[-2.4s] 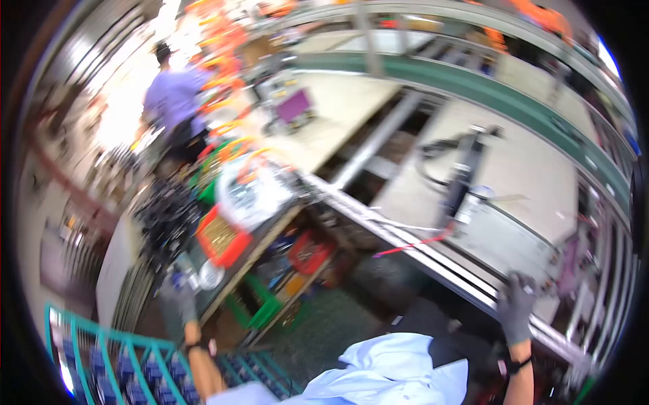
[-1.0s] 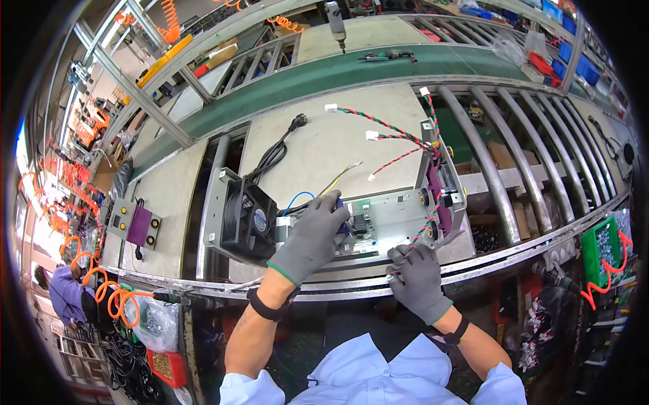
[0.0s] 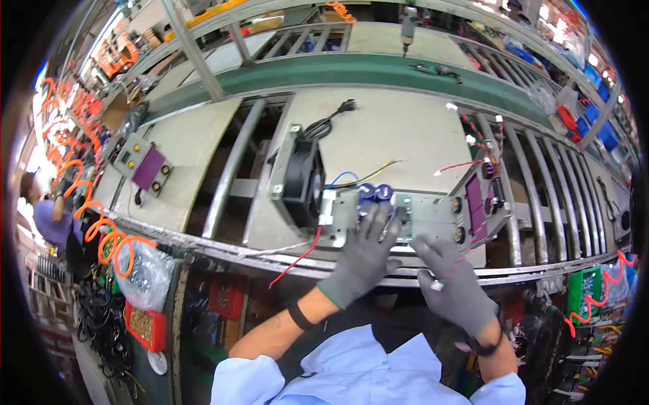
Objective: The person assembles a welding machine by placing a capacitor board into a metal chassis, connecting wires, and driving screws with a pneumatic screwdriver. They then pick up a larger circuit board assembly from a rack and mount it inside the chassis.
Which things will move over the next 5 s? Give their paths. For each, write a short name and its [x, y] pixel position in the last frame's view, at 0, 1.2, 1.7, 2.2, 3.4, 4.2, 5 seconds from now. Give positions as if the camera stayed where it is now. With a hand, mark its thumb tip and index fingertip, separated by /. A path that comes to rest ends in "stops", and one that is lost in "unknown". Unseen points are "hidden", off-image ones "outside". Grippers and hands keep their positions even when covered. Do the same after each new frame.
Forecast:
pneumatic screwdriver with orange coiled hose: [408, 28] [408, 28] [409, 24] [419, 9] [435, 243] [472, 226] [479, 243]
small white dish of screws: [157, 361] [157, 361] [157, 361] [157, 361] [155, 359] [348, 297] [402, 273]
left hand: [396, 262]/[397, 221] [359, 261]/[357, 246] [357, 257]/[356, 246] [355, 269]/[354, 253] [163, 353]/[154, 351] [358, 315]/[341, 275] [408, 292]/[404, 259]
right hand: [425, 274]/[419, 245] [532, 112]/[530, 106] [404, 34]/[428, 28] [409, 14]/[414, 17] [413, 262]/[418, 240] [444, 228]/[450, 218] [447, 234]/[453, 222]

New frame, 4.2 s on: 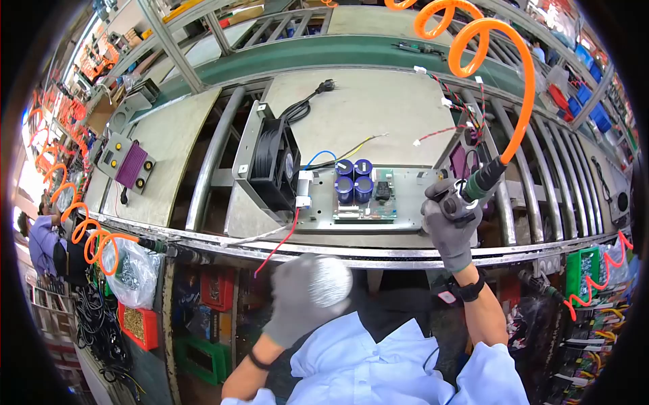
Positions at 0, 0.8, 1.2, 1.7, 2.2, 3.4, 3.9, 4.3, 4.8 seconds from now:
pneumatic screwdriver with orange coiled hose: [458, 200] [468, 216] [457, 219] [424, 205] [442, 170] [423, 203] [396, 161] [350, 156] [408, 182]
small white dish of screws: [328, 282] [391, 250] [386, 253] [381, 252] stops
left hand: [341, 301]/[318, 259] [395, 275]/[387, 240] [396, 276]/[389, 241] [395, 275]/[385, 241] [395, 276]/[381, 237] [396, 275]/[379, 241] [392, 278]/[379, 238] stops
right hand: [428, 204]/[433, 192] [431, 211]/[437, 197] [412, 221]/[420, 203] [390, 217]/[396, 195] [410, 172]/[418, 155] [386, 213]/[393, 197] [344, 177]/[350, 159] [312, 175]/[313, 163] [352, 197]/[362, 169]

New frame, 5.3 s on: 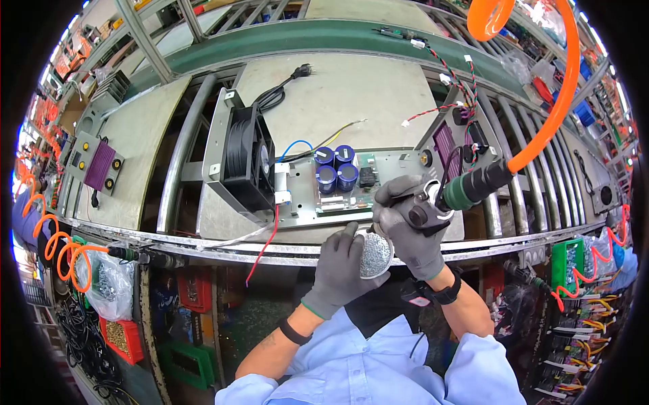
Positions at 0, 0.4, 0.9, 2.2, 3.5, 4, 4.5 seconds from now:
pneumatic screwdriver with orange coiled hose: [428, 207] [411, 205] [409, 210] [424, 206] [407, 92] [400, 86] [514, 32]
right hand: [377, 212]/[381, 196] [366, 208]/[369, 199] [366, 216]/[372, 196] [378, 212]/[387, 186] [376, 97]/[383, 87] [372, 94]/[379, 88] [497, 15]/[476, 7]

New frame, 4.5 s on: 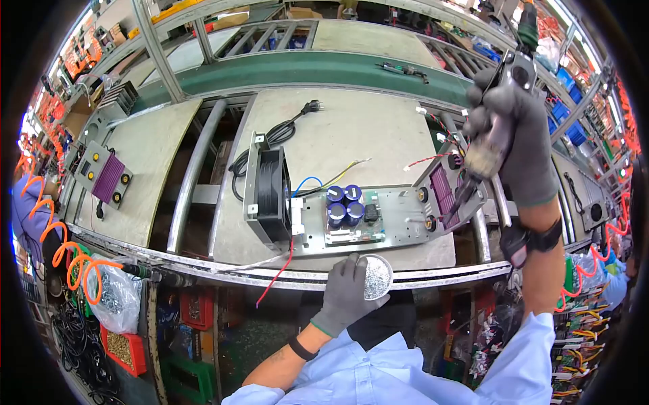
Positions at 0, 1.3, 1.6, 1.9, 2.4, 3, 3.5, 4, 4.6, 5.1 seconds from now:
pneumatic screwdriver with orange coiled hose: [505, 106] [434, 232] [408, 235] [405, 236] [398, 161] [332, 140] [360, 90] [422, 32] [381, 27] [380, 29]
right hand: [493, 94]/[477, 81] [394, 237]/[403, 216] [371, 241]/[379, 225] [369, 243]/[371, 234] [352, 159]/[360, 144] [311, 147]/[313, 135] [322, 111]/[329, 96] [406, 20]/[409, 20] [373, 31]/[381, 35] [552, 51]/[533, 40]

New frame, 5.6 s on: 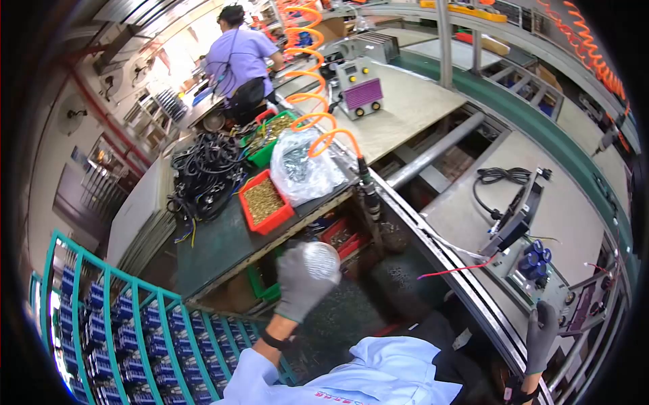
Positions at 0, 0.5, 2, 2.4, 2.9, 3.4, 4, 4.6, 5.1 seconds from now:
small white dish of screws: [319, 262] [244, 237] stops
brown power wire: hidden hidden [527, 259] [525, 269] [524, 269] [522, 270] [523, 274] [533, 265] [532, 265]
left hand: [332, 271]/[306, 247] [255, 237]/[236, 229] [515, 275]/[513, 279] [525, 274]/[519, 284] [525, 274]/[518, 282] [523, 274]/[517, 282] [518, 270]/[515, 270] [510, 278]/[516, 271] [509, 277]/[515, 271]
right hand: [537, 313]/[539, 304] [529, 319]/[540, 310] [531, 280]/[527, 285] [523, 295]/[507, 295] [516, 295]/[512, 302] [513, 296]/[503, 307] [521, 294]/[518, 300] [531, 286]/[532, 281] [528, 288]/[531, 282]

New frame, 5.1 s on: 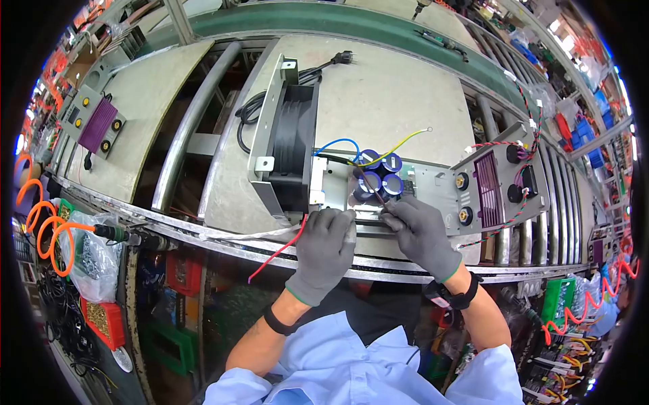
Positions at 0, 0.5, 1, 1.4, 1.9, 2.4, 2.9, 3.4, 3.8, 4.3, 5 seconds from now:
yellow-green ground wire: [396, 148] [396, 148] [386, 140] [375, 152] [372, 217] [395, 189] [346, 156] [353, 157] [355, 143] stops
white wire: [264, 234] [264, 234] [264, 234] [264, 234] [264, 234] [264, 234] [264, 234] [264, 234] [264, 234] [301, 252] [386, 244]
left hand: [348, 226]/[351, 214] [348, 227]/[353, 211] [359, 213]/[370, 187] [353, 219]/[356, 199] [364, 201]/[357, 157] [358, 185]/[354, 172] [341, 226]/[343, 191] [339, 224]/[346, 188] [347, 231]/[348, 194] [277, 287]/[272, 287] [391, 220]/[383, 235]
right hand: [387, 220]/[386, 211] [385, 221]/[387, 215] [376, 156]/[378, 153] [373, 157]/[373, 156] [377, 223]/[370, 212] [385, 200]/[384, 192] [344, 147]/[344, 144] [359, 143]/[374, 145] [382, 180]/[381, 165] [405, 254]/[399, 244] [395, 307]/[393, 308]

